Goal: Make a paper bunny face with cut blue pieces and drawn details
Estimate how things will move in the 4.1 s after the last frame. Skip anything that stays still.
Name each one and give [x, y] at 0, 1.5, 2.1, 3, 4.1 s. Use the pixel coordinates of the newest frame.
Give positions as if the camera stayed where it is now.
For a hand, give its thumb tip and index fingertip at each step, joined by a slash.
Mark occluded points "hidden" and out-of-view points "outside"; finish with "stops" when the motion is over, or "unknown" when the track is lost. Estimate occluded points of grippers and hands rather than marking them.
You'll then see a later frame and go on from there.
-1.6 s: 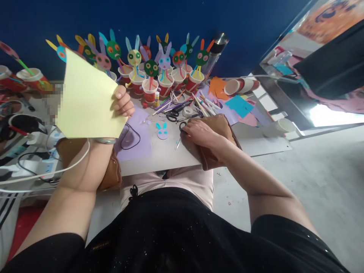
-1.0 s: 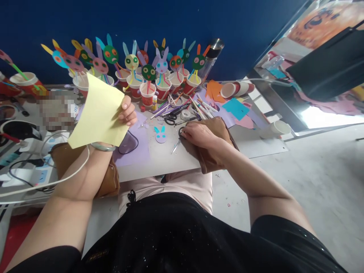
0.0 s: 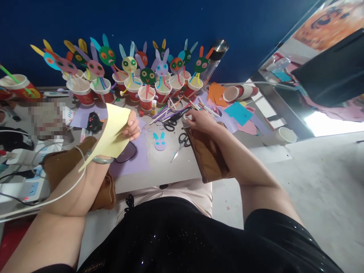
yellow paper sheet: [111, 134] [119, 142] [120, 144] [126, 144] [148, 126]
left hand: [125, 105]/[124, 121] [136, 121]/[134, 128] [135, 121]/[135, 128] [138, 123]/[136, 125] [142, 119]/[142, 117]
right hand: [188, 120]/[186, 117] [215, 105]/[214, 101] [201, 117]/[201, 116] [223, 102]/[221, 100] unknown

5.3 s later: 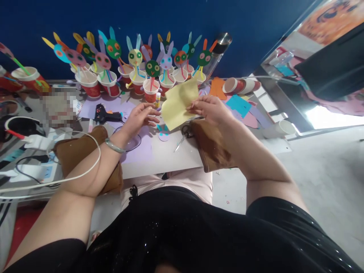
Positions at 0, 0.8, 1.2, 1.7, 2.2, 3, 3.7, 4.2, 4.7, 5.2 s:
yellow paper sheet: [180, 104] [204, 106] stops
black-handled scissors: [184, 136] [184, 136] [184, 136] [184, 136] [184, 136] [183, 138] [186, 99] [172, 113] stops
small pink paper scrap: [191, 108] [164, 119] [162, 118] [163, 120] [158, 120] [158, 119] [160, 116] [161, 116] [163, 119] [165, 121]
left hand: [155, 108]/[153, 107] [165, 123]/[164, 117] [164, 122]/[160, 123] [162, 122]/[159, 123] [161, 123]/[154, 122] [159, 121]/[157, 116] [160, 120]/[156, 114] [161, 116]/[158, 113] [165, 121]/[162, 116] [166, 124]/[164, 121]
right hand: [188, 104]/[194, 104] [163, 122]/[167, 122] [159, 122]/[165, 123] [166, 124]/[167, 126] [191, 136]/[185, 133] [191, 131]/[185, 131] [172, 109]/[174, 112] [161, 122]/[167, 125] stops

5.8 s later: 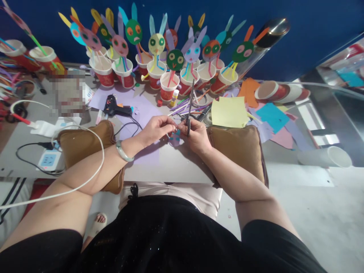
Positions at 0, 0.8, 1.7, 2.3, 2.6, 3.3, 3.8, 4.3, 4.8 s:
black-handled scissors: [189, 115] [188, 115] [184, 120] [189, 116] [188, 116] [185, 119] [185, 119] [186, 118] [185, 122]
small pink paper scrap: [176, 127] [176, 125] [176, 128] [176, 127] [175, 121] [176, 126] [175, 124] [177, 127] [168, 112]
left hand: [175, 128]/[175, 128] [175, 125]/[172, 128] [175, 129]/[172, 129] [178, 131]/[173, 131] [173, 121]/[171, 123] [180, 126]/[174, 130] [178, 122]/[173, 131] [181, 130]/[175, 129] [167, 112]/[167, 115]
right hand: [175, 125]/[181, 129] [175, 125]/[180, 128] [173, 130]/[180, 132] [175, 127]/[182, 129] [175, 127]/[182, 130] [173, 129]/[180, 132] [172, 130]/[179, 132] [174, 129]/[182, 132] [177, 138]/[188, 133]

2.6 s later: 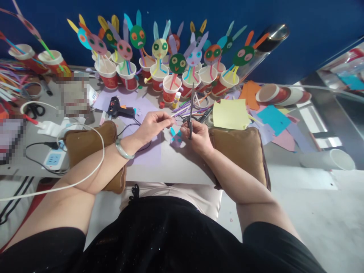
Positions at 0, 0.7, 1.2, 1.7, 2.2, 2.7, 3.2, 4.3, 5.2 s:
black-handled scissors: [191, 118] [187, 120] [187, 121] [189, 120] [187, 123] [181, 129] [179, 129] [179, 128] [181, 125]
small pink paper scrap: [177, 123] [179, 127] [177, 125] [180, 128] [171, 113] [170, 114] [173, 115] stops
left hand: [176, 122]/[173, 125] [182, 127]/[176, 131] [180, 123]/[175, 132] [184, 131]/[177, 130] [170, 114]/[170, 116] [172, 113]/[170, 115] [175, 115]/[171, 117] [176, 118]/[171, 120] [174, 115]/[173, 117]
right hand: [178, 128]/[184, 131] [176, 131]/[183, 133] [175, 131]/[181, 133] [177, 130]/[184, 133] [180, 139]/[190, 134] [173, 142]/[184, 139] [171, 140]/[181, 139] [173, 138]/[179, 139] [176, 134]/[180, 138]

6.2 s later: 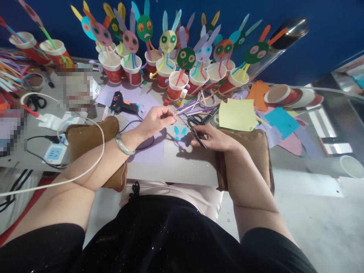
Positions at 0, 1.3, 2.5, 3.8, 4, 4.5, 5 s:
small pink paper scrap: [175, 116] [179, 122] stops
left hand: [176, 120]/[174, 121] [180, 126]/[178, 125] stops
right hand: [186, 143]/[197, 140] [190, 145]/[203, 140] [191, 141]/[206, 137] [189, 140]/[202, 138] [189, 140]/[203, 137] stops

